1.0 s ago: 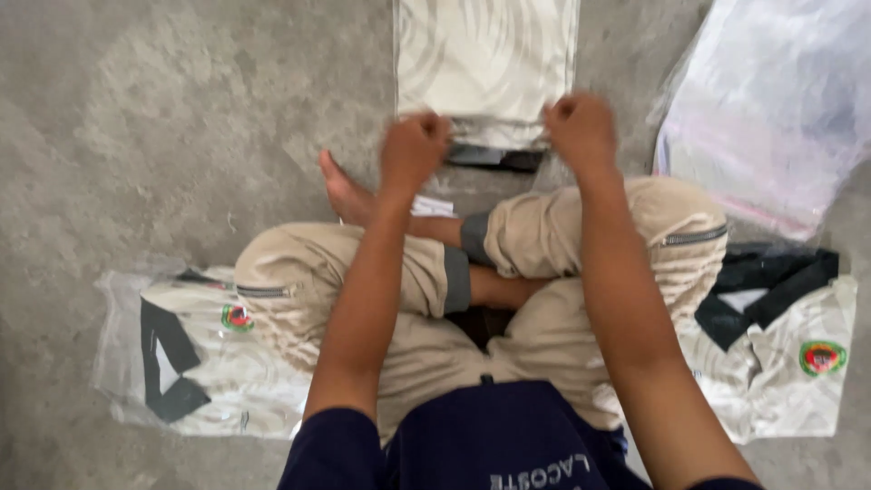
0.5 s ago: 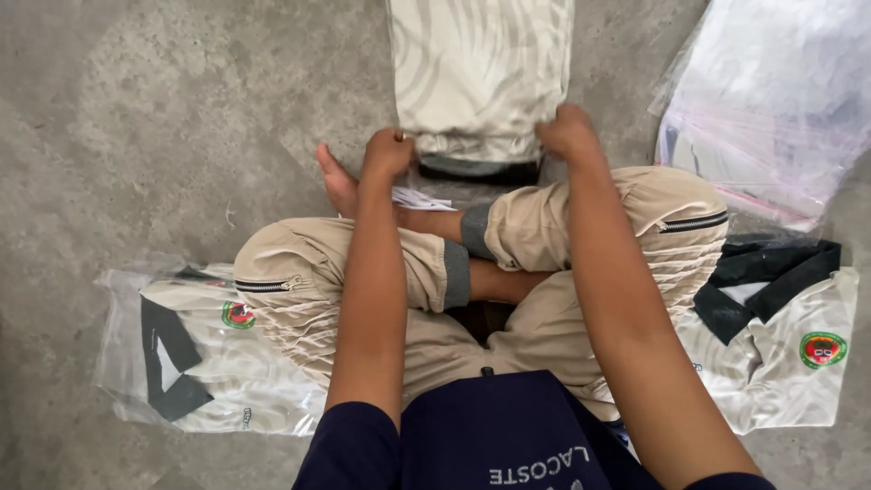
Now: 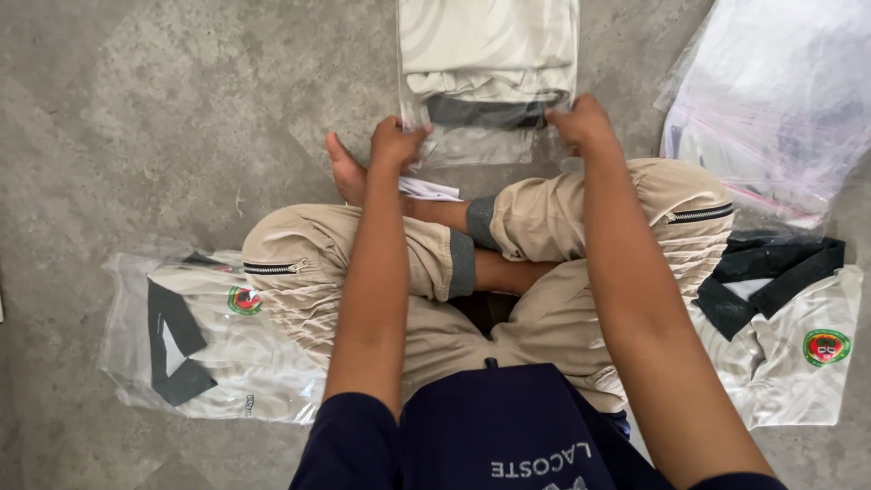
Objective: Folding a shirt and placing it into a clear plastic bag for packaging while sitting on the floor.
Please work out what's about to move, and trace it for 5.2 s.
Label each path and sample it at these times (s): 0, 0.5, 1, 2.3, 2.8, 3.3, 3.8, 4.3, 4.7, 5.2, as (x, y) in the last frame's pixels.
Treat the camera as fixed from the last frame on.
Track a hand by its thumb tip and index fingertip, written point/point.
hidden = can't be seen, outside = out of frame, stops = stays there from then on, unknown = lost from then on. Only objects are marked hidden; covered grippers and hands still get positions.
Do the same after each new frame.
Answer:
folded cream shirt in clear plastic bag: (487, 52) (487, 54) (487, 48) (465, 36) (470, 37) (473, 36) stops
left hand: (427, 126)/(413, 131) (447, 168)/(435, 136) (454, 173)/(450, 152) (449, 170)/(444, 162) (462, 165)/(462, 165) (451, 171)/(453, 174) (462, 166)/(455, 160) (456, 141)/(448, 141) (449, 128)/(446, 122) (426, 109)/(426, 120)
right hand: (548, 111)/(570, 113) (528, 169)/(530, 149) (515, 179)/(517, 160) (510, 178)/(524, 167) (517, 175)/(527, 144) (520, 176)/(526, 152) (515, 156)/(521, 152) (519, 127)/(529, 124) (527, 113)/(534, 114) (527, 151)/(538, 126)

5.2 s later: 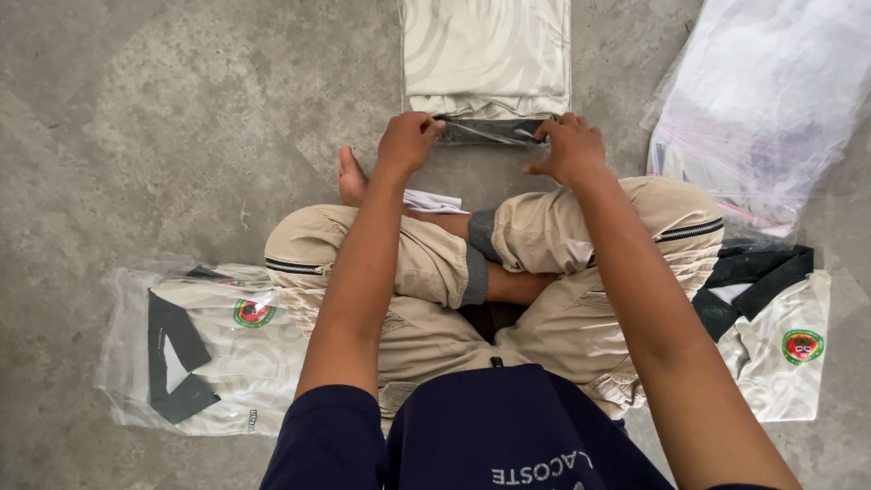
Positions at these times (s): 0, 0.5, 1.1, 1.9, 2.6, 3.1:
folded cream shirt in clear plastic bag: (487, 60) (488, 51) (481, 38) (477, 37) (478, 53) (481, 54)
left hand: (440, 124)/(439, 134) (429, 113)/(423, 137) (440, 142)/(434, 141) (422, 113)/(420, 109) (427, 118)/(421, 125) (422, 108)/(412, 119)
right hand: (532, 163)/(542, 140) (556, 110)/(558, 112) (548, 86)/(552, 106) (553, 85)/(549, 108) (548, 96)/(558, 110) (551, 102)/(563, 109)

